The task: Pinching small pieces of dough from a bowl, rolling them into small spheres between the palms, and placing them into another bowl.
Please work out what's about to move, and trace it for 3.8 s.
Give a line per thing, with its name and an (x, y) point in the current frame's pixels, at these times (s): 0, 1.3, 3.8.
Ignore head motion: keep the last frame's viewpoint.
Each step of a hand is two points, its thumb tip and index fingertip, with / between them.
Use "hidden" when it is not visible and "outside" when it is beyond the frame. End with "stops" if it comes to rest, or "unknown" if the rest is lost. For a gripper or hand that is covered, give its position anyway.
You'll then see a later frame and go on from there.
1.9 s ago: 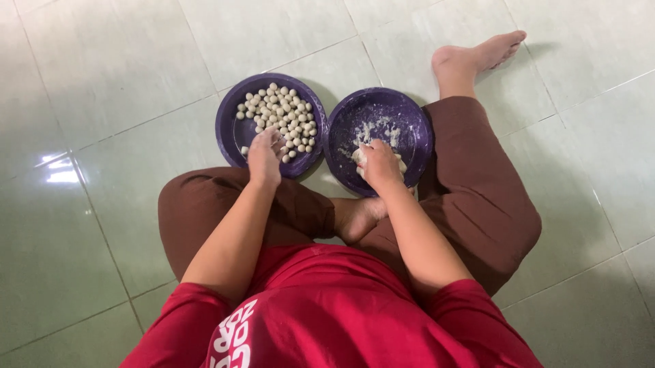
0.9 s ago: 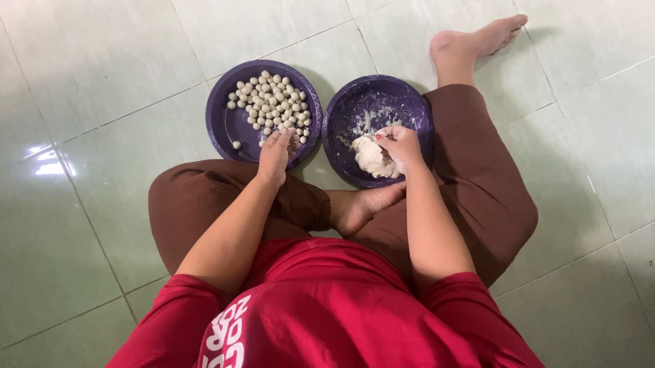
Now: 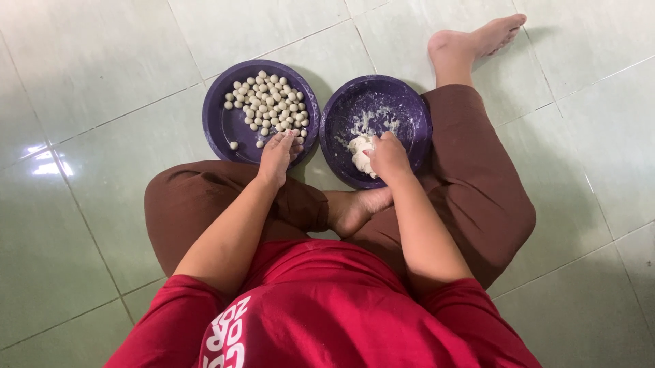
large lump of pale dough: (366, 154) (379, 159) (379, 159)
left hand: (291, 131)/(297, 132) (302, 139)/(330, 143) (311, 137)/(345, 132)
right hand: (371, 154)/(376, 139) (323, 174)/(316, 166) (342, 157)/(330, 120)

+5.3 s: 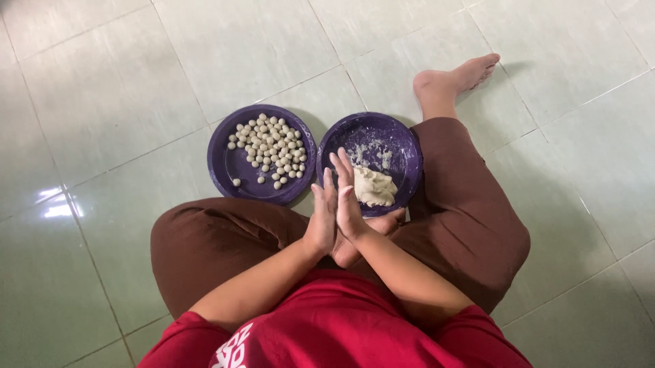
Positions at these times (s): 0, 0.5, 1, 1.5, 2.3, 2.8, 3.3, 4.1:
left hand: (319, 179)/(326, 159) (297, 171)/(313, 151) (301, 178)/(310, 158) (312, 174)/(319, 155) (310, 169)/(316, 150) (309, 172)/(320, 156) (309, 168)/(330, 150) (314, 172)/(321, 165)

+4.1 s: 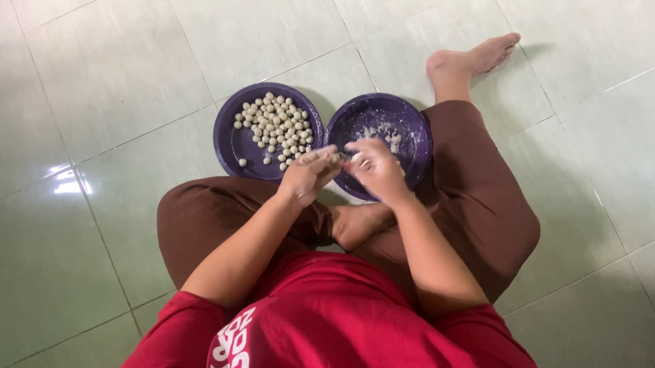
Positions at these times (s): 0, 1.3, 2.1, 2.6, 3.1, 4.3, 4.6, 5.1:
large lump of pale dough: hidden (374, 166) (394, 163) stops
left hand: (325, 153)/(332, 146) (334, 170)/(338, 166) (341, 171)/(345, 158) (340, 172)/(346, 160) (312, 156)/(334, 154) (331, 159)/(341, 140) (335, 152)/(349, 139) (324, 147)/(342, 135)
right hand: (349, 164)/(351, 141) (376, 165)/(375, 154) (343, 185)/(343, 170) (341, 185)/(342, 172) (323, 179)/(320, 154) (350, 192)/(338, 148) (351, 190)/(337, 147) (333, 207)/(319, 157)

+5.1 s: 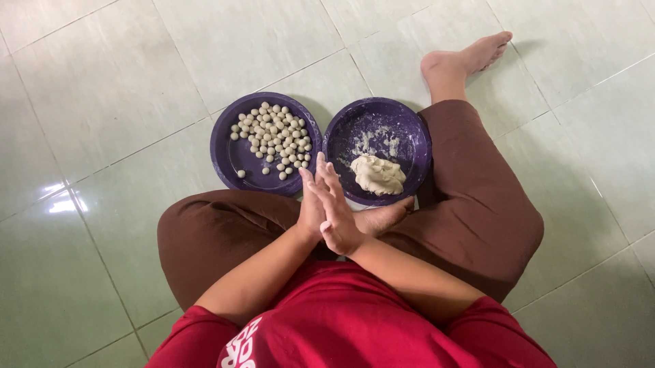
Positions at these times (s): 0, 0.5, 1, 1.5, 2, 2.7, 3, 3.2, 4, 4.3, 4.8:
left hand: (314, 160)/(332, 148) (309, 167)/(334, 159) (300, 165)/(313, 167) (242, 143)/(244, 147) (316, 164)/(322, 163) (328, 176)/(333, 175) (330, 175)/(334, 175) (332, 175)/(335, 175) (300, 161)/(329, 163) (302, 161)/(329, 161) (320, 170)/(339, 161)
right hand: (327, 219)/(311, 171) (334, 197)/(321, 157) (344, 167)/(346, 149) (368, 172)/(367, 162) (375, 167)/(373, 164) (378, 170)/(376, 163) (372, 171)/(370, 166) (374, 171)/(373, 167) (318, 197)/(314, 189) (319, 198)/(316, 197) (325, 215)/(301, 177)

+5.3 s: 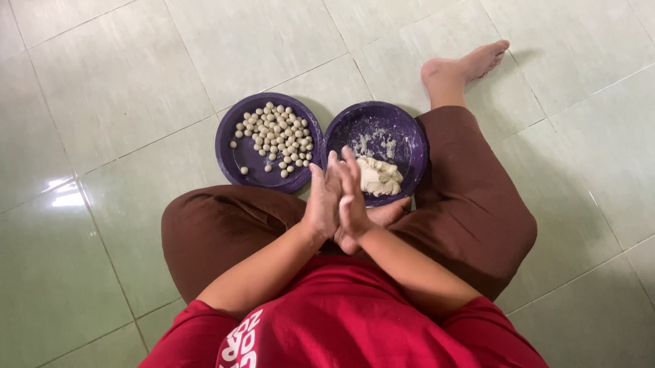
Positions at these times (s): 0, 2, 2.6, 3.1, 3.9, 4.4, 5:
left hand: (312, 167)/(336, 155) (313, 162)/(331, 137) (305, 157)/(324, 132) (312, 161)/(331, 138) (317, 159)/(335, 133) (306, 153)/(328, 136) (236, 130)/(243, 128)
right hand: (349, 210)/(329, 163) (364, 148)/(363, 125) (368, 171)/(351, 135) (366, 170)/(348, 132) (370, 166)/(354, 129) (348, 186)/(325, 146) (375, 182)/(371, 164)

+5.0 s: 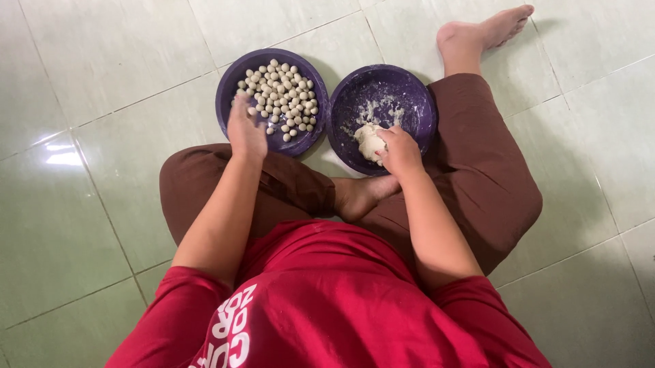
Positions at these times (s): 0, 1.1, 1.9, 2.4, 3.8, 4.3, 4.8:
large lump of pale dough: (374, 143) (387, 146) stops
left hand: (235, 90)/(243, 89) (276, 114)/(283, 115) (310, 113)/(347, 113) (309, 124)/(339, 108) (328, 138)/(340, 101) (320, 126)/(334, 92) (315, 125)/(334, 94)
right hand: (380, 154)/(377, 135) (389, 138)/(389, 132) (342, 164)/(335, 159) (357, 178)/(326, 126) (386, 157)/(366, 117) (378, 148)/(360, 108) (385, 138)/(365, 97)

